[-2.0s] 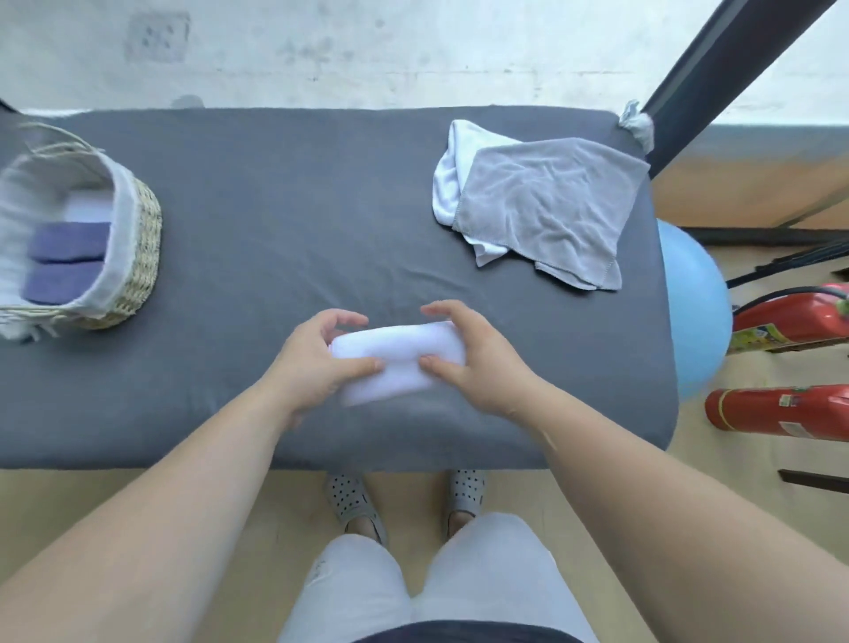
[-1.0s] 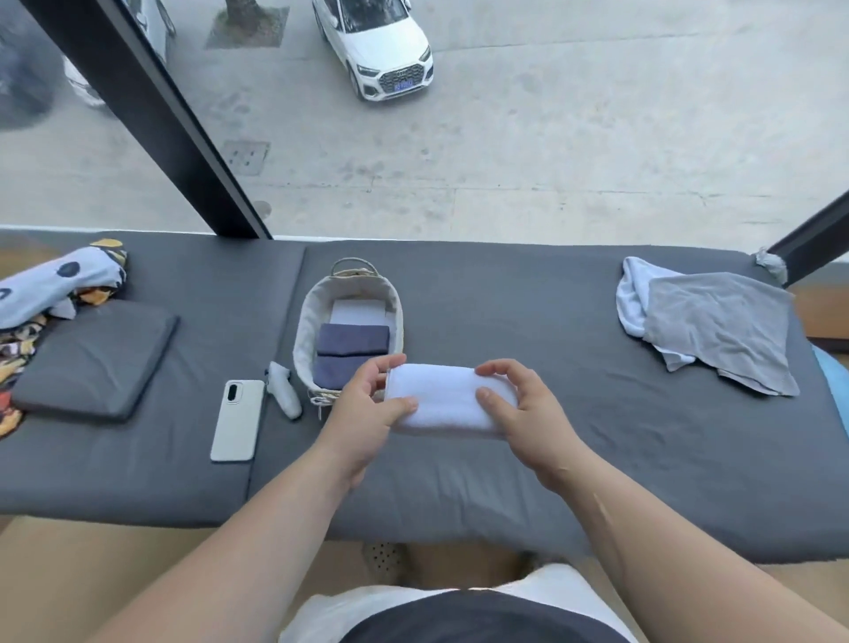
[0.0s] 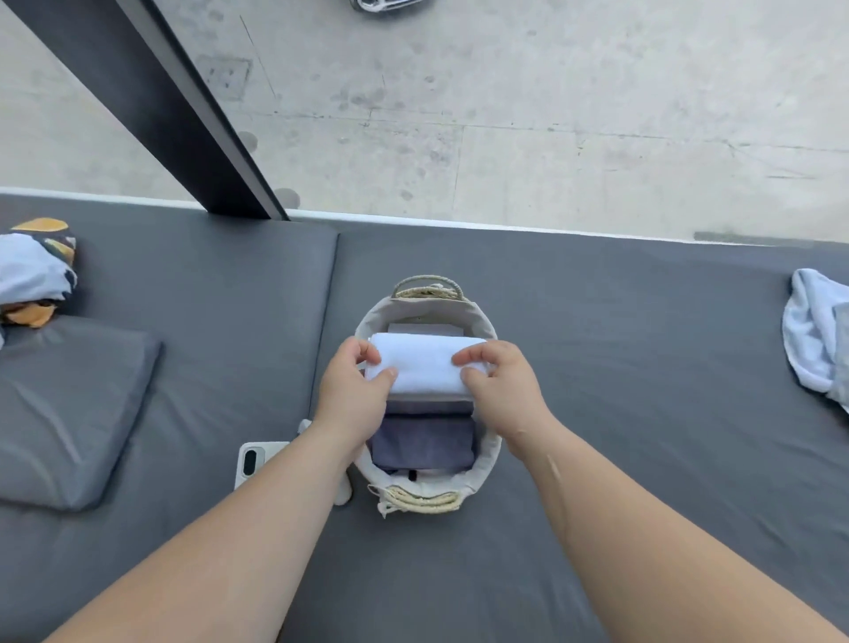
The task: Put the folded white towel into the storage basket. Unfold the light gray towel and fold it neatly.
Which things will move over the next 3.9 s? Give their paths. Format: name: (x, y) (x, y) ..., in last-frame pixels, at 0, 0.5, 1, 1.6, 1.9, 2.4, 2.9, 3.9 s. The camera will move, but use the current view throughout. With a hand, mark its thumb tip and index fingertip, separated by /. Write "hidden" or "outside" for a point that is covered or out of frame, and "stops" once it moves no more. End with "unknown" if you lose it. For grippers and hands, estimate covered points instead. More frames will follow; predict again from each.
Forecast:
folded white towel: (424, 365) (419, 333) (421, 336) (424, 335) (425, 337) stops
left hand: (389, 369)/(378, 364) (402, 353)/(397, 341) (416, 377)/(421, 332) (411, 377)/(400, 331) (413, 380)/(402, 336) (415, 386)/(404, 339) (406, 412)/(404, 377) outside
right hand: (469, 372)/(450, 363) (450, 339)/(435, 334) (446, 348)/(440, 337) (409, 351)/(443, 328) (426, 374)/(445, 333) (427, 376)/(444, 335) (456, 412)/(466, 365) outside

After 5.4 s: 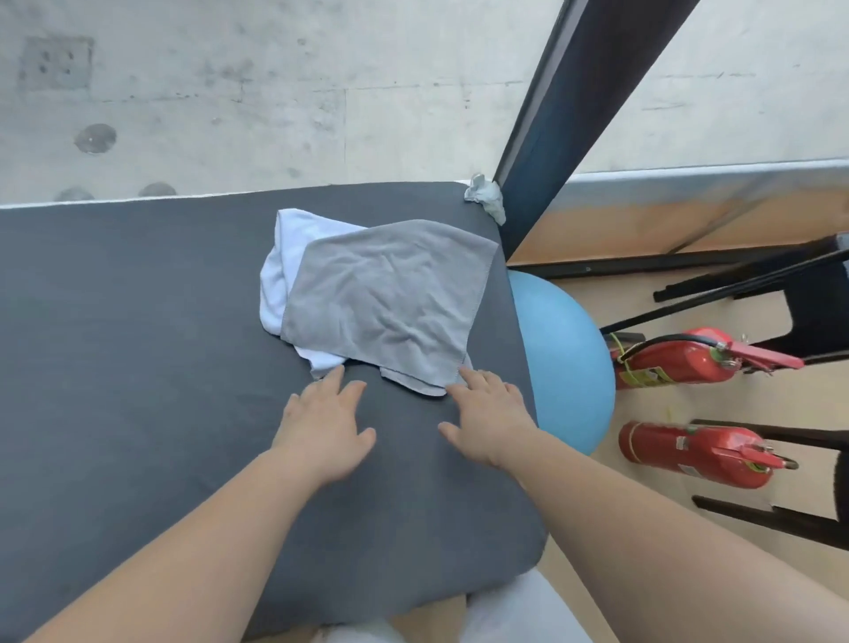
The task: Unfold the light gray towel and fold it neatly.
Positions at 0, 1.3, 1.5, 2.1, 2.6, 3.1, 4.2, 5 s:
light gray towel: (391, 301) (379, 451) (334, 543) (334, 588) outside (286, 560) (280, 473) (304, 464)
left hand: (373, 425)/(360, 380) (305, 588)/(298, 590) outside outside outside (60, 543)/(57, 561) (388, 461)/(364, 408) (388, 461)/(363, 407)
right hand: (442, 420)/(450, 388) (376, 552)/(337, 546) (325, 626)/outside (537, 623)/(520, 626) (517, 629)/outside (446, 490)/(446, 509) (449, 391)/(448, 392) (412, 445)/(433, 395)

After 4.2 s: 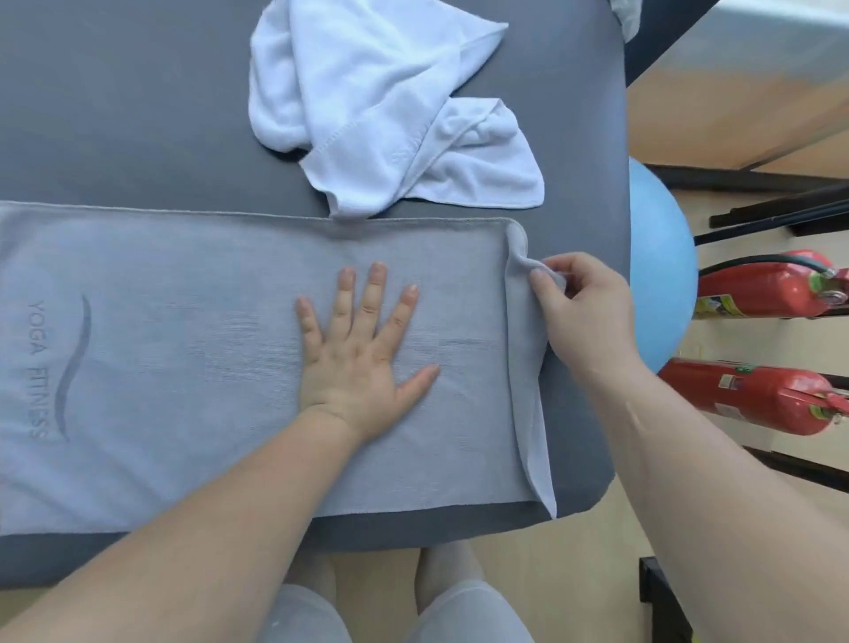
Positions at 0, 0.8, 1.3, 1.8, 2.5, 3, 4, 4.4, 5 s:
light gray towel: (272, 365) (311, 360) (314, 358) (273, 358) (245, 351) (238, 384) (415, 372) (443, 364) (460, 364)
left hand: (434, 362)/(405, 284) (433, 362)/(402, 284) (168, 377)/(107, 315) (84, 432)/(23, 395) (58, 459)/outside (71, 482)/(44, 496) (401, 464)/(404, 459) (503, 437)/(504, 427) (498, 438)/(486, 425)
right hand: (538, 272)/(535, 274) (466, 345)/(503, 280) (255, 358)/(285, 284) (153, 357)/(169, 286) outside/(5, 256) (3, 262)/(6, 279) (409, 272)/(402, 242) (501, 263)/(491, 244) (494, 293)/(515, 244)

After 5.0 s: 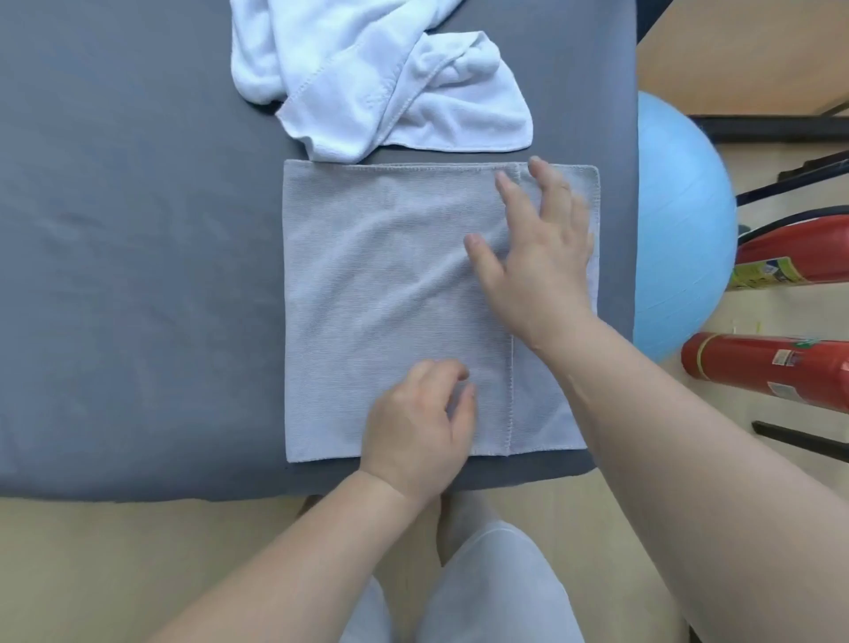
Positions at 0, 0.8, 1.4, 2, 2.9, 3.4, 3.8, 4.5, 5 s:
light gray towel: (435, 312) (399, 312) (241, 313) (252, 321) (219, 326) (261, 321) (240, 325) (275, 319) (285, 317)
left hand: (469, 385)/(463, 375) (274, 412)/(245, 433) (104, 422)/(66, 437) (348, 437)/(317, 427) (252, 455)/(241, 462) (360, 424)/(355, 425) (324, 458)/(313, 458) (415, 468)/(391, 459) (296, 306)/(246, 229)
right hand: (471, 238)/(497, 187) (225, 275)/(262, 242) (62, 306)/(99, 246) (330, 278)/(347, 218) (261, 238)/(258, 212) (376, 255)/(371, 236) (374, 235)/(364, 197) (405, 271)/(406, 244) (288, 280)/(312, 207)

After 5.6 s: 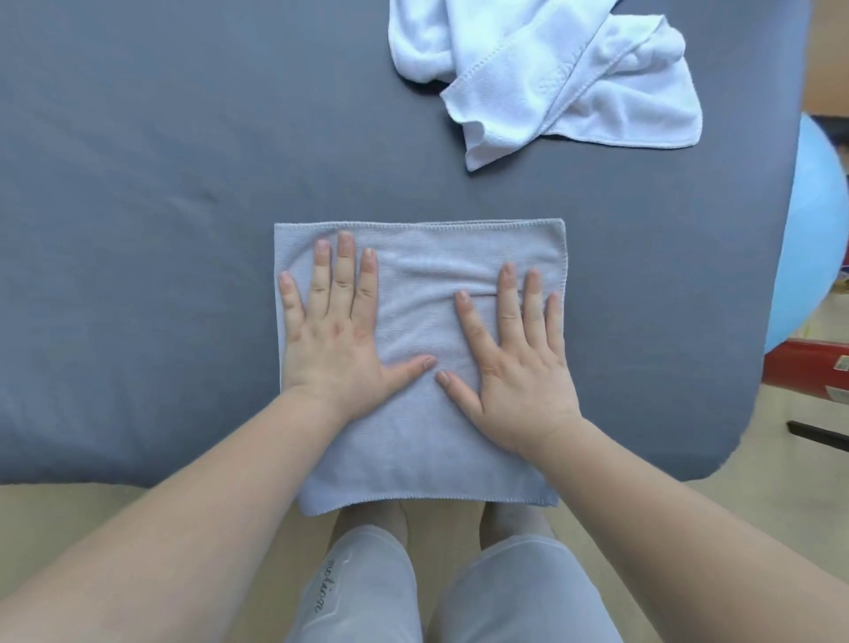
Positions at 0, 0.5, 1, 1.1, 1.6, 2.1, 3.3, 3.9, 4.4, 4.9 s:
light gray towel: (422, 361) (420, 357) (422, 357) (421, 358) (440, 274) (441, 329) (436, 345) (440, 339) (429, 341) (440, 340)
left hand: (433, 353)/(359, 249) (400, 278)/(332, 196) (338, 220)/(328, 211) (336, 223)/(327, 215) (305, 123)/(317, 117) (295, 355)/(314, 352) (374, 335)/(358, 301) (415, 347)/(354, 252) (384, 343)/(331, 261) (336, 317)/(290, 284)
right hand: (442, 366)/(468, 288) (447, 292)/(478, 223) (502, 232)/(498, 211) (498, 224)/(497, 208) (574, 124)/(549, 114) (569, 341)/(551, 345) (468, 334)/(476, 308) (470, 337)/(509, 256) (451, 320)/(515, 232) (400, 337)/(451, 259)

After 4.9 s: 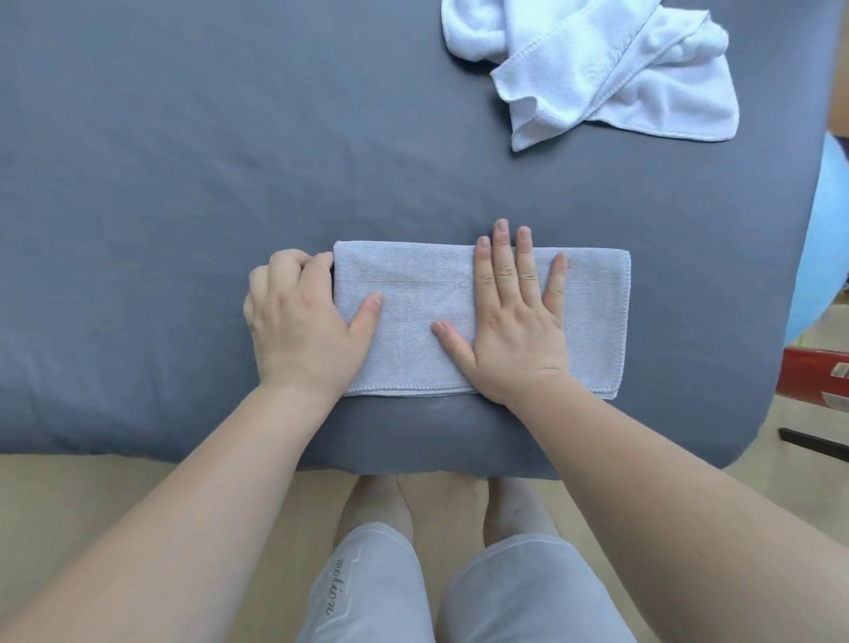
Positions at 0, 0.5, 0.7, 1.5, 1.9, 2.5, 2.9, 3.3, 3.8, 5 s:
light gray towel: (478, 320) (480, 321) (480, 321) (586, 322) (577, 322) (570, 322) (549, 318) (553, 322) (524, 353) (534, 305)
left hand: (376, 292)/(329, 257) (367, 295)/(345, 266) (367, 288)/(353, 281) (621, 283)/(615, 276) (595, 298)/(601, 272) (593, 346)/(540, 245) (585, 355)/(529, 244) (588, 365)/(528, 252) (528, 377)/(454, 280) (503, 331)/(505, 265)
right hand: (437, 315)/(490, 240) (428, 309)/(494, 234) (418, 318)/(485, 245) (681, 312)/(638, 276) (622, 309)/(647, 262) (604, 309)/(633, 250) (548, 332)/(578, 250) (563, 328)/(578, 257) (576, 385)/(602, 382) (587, 304)/(569, 277)

